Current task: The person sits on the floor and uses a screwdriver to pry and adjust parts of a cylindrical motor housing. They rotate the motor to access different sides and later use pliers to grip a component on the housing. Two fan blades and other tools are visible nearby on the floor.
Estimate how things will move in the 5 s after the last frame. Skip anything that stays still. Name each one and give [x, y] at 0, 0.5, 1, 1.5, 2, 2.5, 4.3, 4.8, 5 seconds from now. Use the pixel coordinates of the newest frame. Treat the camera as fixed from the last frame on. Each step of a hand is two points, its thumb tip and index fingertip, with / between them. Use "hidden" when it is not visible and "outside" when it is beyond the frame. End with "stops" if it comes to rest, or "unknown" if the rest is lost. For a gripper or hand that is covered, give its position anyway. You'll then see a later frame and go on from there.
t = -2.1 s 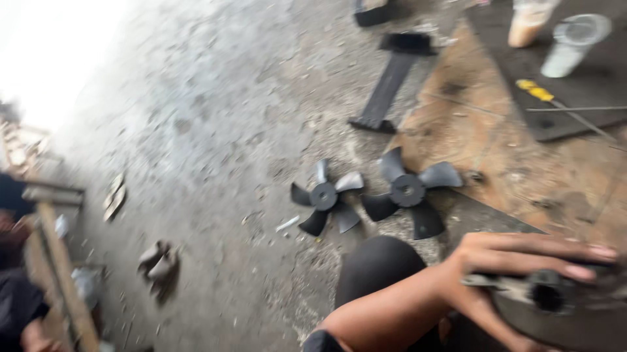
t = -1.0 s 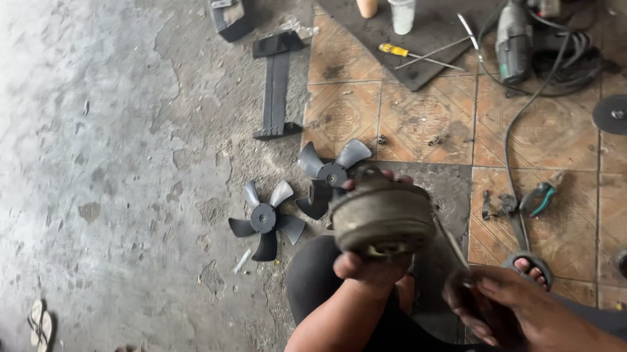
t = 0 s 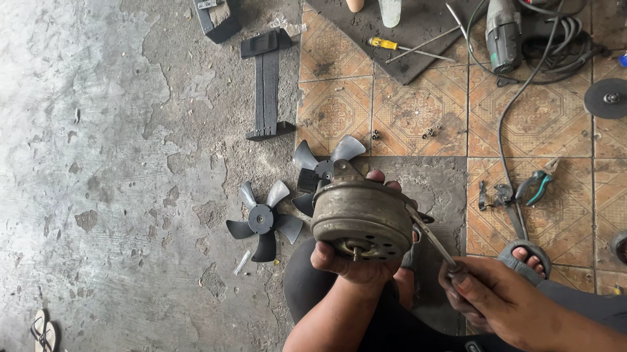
cylindrical metal fan motor: [362, 219] [366, 226] [364, 222] [296, 210] [266, 245] [248, 241] [285, 223] [283, 242] [281, 248]
red-handled screwdriver: [452, 264] [452, 264] [444, 263] [346, 239] [326, 258] [328, 275] stops
teal-handled pliers: [538, 182] [538, 182] [538, 182] [538, 182] [538, 182] [538, 182] [541, 162] [469, 122] [421, 95]
left hand: [311, 247]/[360, 171] [320, 253]/[364, 181] [316, 246]/[370, 177] [235, 234]/[295, 171] [203, 274]/[250, 199] [183, 280]/[228, 212] [230, 272]/[277, 189] [238, 285]/[269, 204] [237, 292]/[266, 210]
right hand: [456, 274]/[458, 295] [456, 280]/[458, 297] [444, 278]/[445, 296] [346, 253]/[345, 244] [320, 265]/[317, 249] [361, 242]/[357, 219] [503, 155]/[546, 150] [433, 136]/[463, 102] [408, 151]/[423, 90]

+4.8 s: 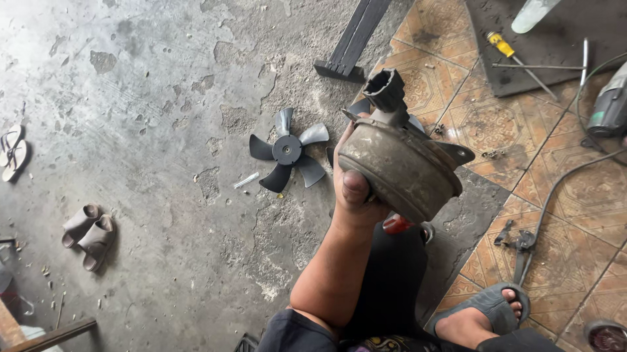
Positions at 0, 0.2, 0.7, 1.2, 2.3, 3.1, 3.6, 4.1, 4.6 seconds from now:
cylindrical metal fan motor: [399, 166] [397, 171] [394, 174] [388, 176] [387, 183] [386, 184] [382, 184] stops
teal-handled pliers: [582, 148] [582, 91] [511, 136] [498, 155] [492, 165] [484, 161] [480, 169] [505, 170] [543, 152]
left hand: [345, 185]/[382, 123] [345, 191]/[379, 127] [342, 197]/[378, 129] [337, 198]/[373, 121] [339, 209]/[372, 117] [336, 211]/[371, 124] [333, 208]/[366, 120] stops
right hand: [521, 146]/[569, 128] [527, 144]/[583, 87] [519, 186]/[573, 92] [525, 204]/[575, 105] [531, 225]/[572, 116] [530, 228]/[565, 118] [530, 234]/[568, 120] [541, 239]/[594, 120] [533, 226]/[589, 120]

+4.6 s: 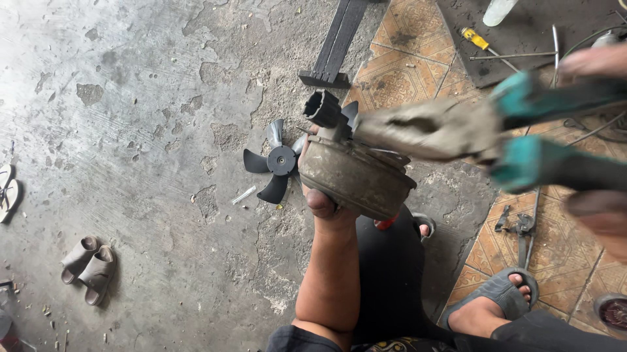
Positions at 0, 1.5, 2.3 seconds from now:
teal-handled pliers: [500, 132] [451, 155] [445, 144]
right hand: [498, 200]/[532, 98] [496, 205]/[529, 96] [495, 187]/[526, 90]

